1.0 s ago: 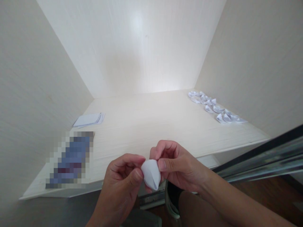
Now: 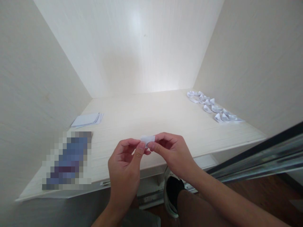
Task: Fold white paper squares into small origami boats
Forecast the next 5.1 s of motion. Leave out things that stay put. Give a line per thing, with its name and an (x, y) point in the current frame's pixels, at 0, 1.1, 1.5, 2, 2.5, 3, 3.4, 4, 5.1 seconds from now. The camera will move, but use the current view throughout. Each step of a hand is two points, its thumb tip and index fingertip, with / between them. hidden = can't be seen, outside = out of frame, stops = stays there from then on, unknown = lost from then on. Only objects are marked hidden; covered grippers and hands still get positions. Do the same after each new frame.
folded white origami paper: (148, 140) (148, 147) (144, 151) (143, 153) (146, 154) (147, 154) (146, 147) (148, 152) (145, 149)
left hand: (143, 142)/(139, 140) (142, 145)/(138, 138) (147, 149)/(147, 148) (145, 155)/(144, 151) (145, 151)/(146, 151) (146, 149)/(146, 156) (147, 148)/(146, 150) (148, 157)/(149, 149) (144, 156)/(146, 149)
right hand: (145, 144)/(148, 146) (145, 151)/(154, 159) (140, 154)/(152, 162) (142, 153)/(144, 154) (145, 148)/(147, 155) (148, 147)/(151, 156) (147, 147)/(146, 149) (148, 149)/(155, 147) (149, 150)/(146, 151)

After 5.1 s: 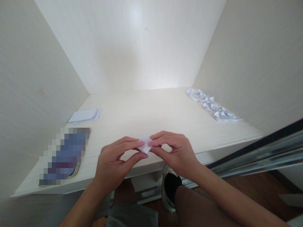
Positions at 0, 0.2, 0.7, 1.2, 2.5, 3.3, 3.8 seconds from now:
folded white origami paper: (145, 145) (145, 145) (147, 144) (147, 141) (146, 152) (147, 150) (143, 145)
left hand: (144, 152)/(146, 146) (142, 149)/(144, 146) (144, 146)/(144, 146) (144, 141)/(142, 137) (146, 147)/(143, 143) (144, 150)/(144, 146) (144, 145)/(142, 140)
right hand: (149, 147)/(147, 148) (148, 149)/(148, 150) (147, 143)/(152, 144) (148, 138)/(152, 137) (144, 147)/(146, 142) (143, 148)/(145, 144) (142, 148)/(143, 146)

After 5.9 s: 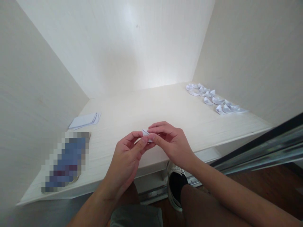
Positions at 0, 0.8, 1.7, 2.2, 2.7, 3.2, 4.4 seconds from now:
folded white origami paper: (147, 136) (149, 138) (151, 141) (150, 146) (149, 146) (150, 145) (146, 143)
left hand: (151, 135)/(149, 135) (145, 138)/(141, 133) (148, 143)/(148, 139) (145, 146)/(147, 144) (142, 146)/(145, 146) (146, 143)/(147, 146) (143, 141)/(144, 145)
right hand: (148, 137)/(147, 134) (149, 141)/(144, 138) (147, 144)/(147, 141) (147, 145)/(147, 145) (146, 145)/(146, 146) (146, 145)/(144, 146) (147, 141)/(145, 146)

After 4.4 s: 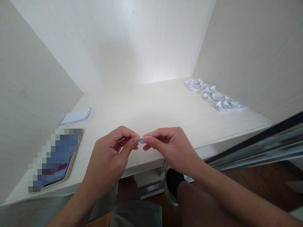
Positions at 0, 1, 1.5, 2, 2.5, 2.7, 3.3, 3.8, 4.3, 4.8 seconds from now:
folded white origami paper: (142, 141) (140, 137) (140, 134) (140, 132) (145, 136) (144, 139) (146, 136) (148, 136) (149, 138) (149, 140)
left hand: (138, 138)/(140, 143) (136, 134)/(138, 132) (134, 132)/(135, 132) (136, 129)/(136, 129) (140, 134)/(140, 132) (140, 138)/(140, 135) (144, 137)/(142, 133) (144, 137)/(143, 133) (144, 140)/(143, 135) (145, 140)/(144, 135)
right hand: (142, 139)/(140, 143) (142, 137)/(141, 136) (141, 132)/(141, 133) (143, 130)/(146, 134) (148, 134)/(152, 134) (148, 136)/(153, 134) (150, 135)/(148, 128) (149, 142)/(147, 128) (152, 145)/(148, 130) (150, 144)/(147, 130)

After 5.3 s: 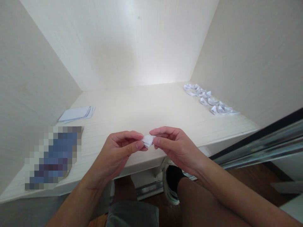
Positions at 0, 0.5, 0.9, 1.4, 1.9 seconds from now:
folded white origami paper: (148, 141) (149, 142) (147, 149) (147, 150) (150, 148)
left hand: (145, 142)/(143, 136) (148, 144)/(146, 137) (145, 153)/(146, 143) (145, 153)/(146, 144) (149, 151)/(144, 146)
right hand: (152, 139)/(150, 133) (153, 146)/(151, 133) (152, 150)/(149, 141) (150, 155)/(148, 145) (150, 149)/(150, 143)

